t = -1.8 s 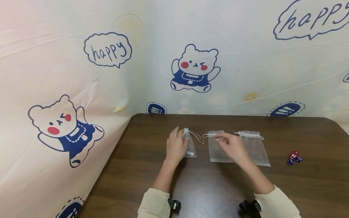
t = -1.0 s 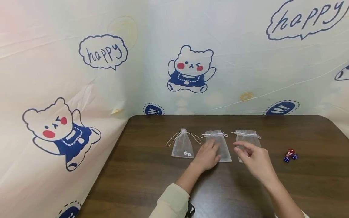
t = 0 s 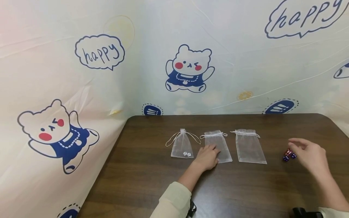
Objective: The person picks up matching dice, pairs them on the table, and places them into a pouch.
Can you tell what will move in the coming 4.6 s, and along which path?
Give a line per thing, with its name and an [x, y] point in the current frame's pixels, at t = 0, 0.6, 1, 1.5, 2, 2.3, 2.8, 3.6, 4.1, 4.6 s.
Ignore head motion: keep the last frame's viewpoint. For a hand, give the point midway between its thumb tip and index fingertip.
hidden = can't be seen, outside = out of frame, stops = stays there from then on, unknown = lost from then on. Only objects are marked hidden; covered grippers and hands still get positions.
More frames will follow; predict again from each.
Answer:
blue die: [293, 156] [293, 156] [295, 155] [292, 151] [272, 155] [255, 161] [236, 171] [233, 177] stops
right hand: [285, 142] [290, 154] [292, 154] [288, 150] [267, 155] [249, 161] [230, 172] [228, 178] [240, 166] [265, 158]

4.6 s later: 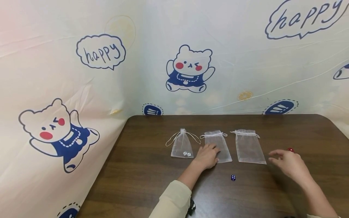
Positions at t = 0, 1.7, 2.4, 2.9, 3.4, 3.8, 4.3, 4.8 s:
blue die: hidden [283, 159] [249, 165] [239, 172] [238, 177] stops
right hand: [265, 158] [279, 158] [246, 166] [235, 173] [234, 179] [235, 179] [237, 176] [239, 173]

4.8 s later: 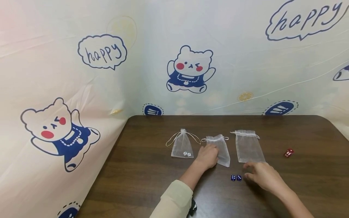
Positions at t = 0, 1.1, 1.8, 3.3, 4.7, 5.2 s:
sheer white drawstring pouch: [219, 150] [233, 161] [232, 165] [234, 158] [221, 152] [221, 152]
left hand: [213, 157] [227, 168] [226, 173] [220, 153] [209, 147] [211, 147]
right hand: [239, 173] [237, 156] [235, 160] [241, 158] [234, 180] [238, 174]

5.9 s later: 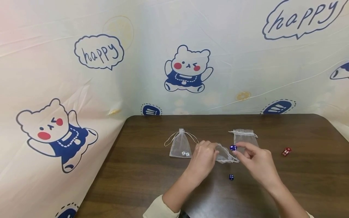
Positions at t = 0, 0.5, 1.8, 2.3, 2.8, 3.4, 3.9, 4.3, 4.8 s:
blue die: [231, 177] [231, 177] [231, 177] [231, 177] [239, 155] [242, 147] [246, 141] [239, 145] [231, 149]
blue die: [233, 148] [227, 151] [219, 162] stops
right hand: [230, 150] [223, 152] [227, 180] [229, 179] [235, 156] [239, 149] [244, 144] [237, 148] [230, 150]

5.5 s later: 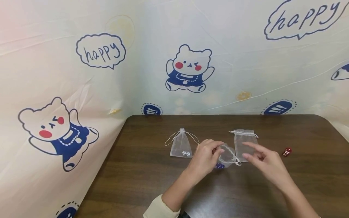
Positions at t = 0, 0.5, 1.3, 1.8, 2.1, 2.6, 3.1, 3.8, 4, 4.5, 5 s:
sheer white drawstring pouch: [226, 157] [225, 156] [232, 158] [234, 154] [233, 154] [232, 153] [228, 151] [216, 149] [214, 147] stops
blue die: [221, 167] [221, 166] [237, 169] [240, 162] [239, 165] [237, 163] [232, 160] [220, 158] stops
blue die: [218, 166] [217, 165] [234, 168] [236, 162] [234, 163] [233, 162] [228, 158] [216, 157] stops
left hand: [219, 147] [218, 147] [220, 151] [216, 147] [212, 147] [206, 145] [201, 145] [192, 148] [192, 147] [198, 145] [202, 137]
right hand: [238, 151] [235, 159] [246, 150] [252, 147] [257, 147] [264, 146] [266, 145] [245, 136] [234, 137] [217, 149] [241, 134]

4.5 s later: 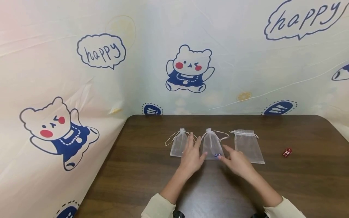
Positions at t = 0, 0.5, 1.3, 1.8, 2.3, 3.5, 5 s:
left hand: [198, 145] [202, 137] [237, 139] [248, 141] [254, 149] [253, 154] [252, 154]
right hand: [217, 149] [240, 134] [273, 153] [281, 158] [284, 159] [291, 145] [287, 155]

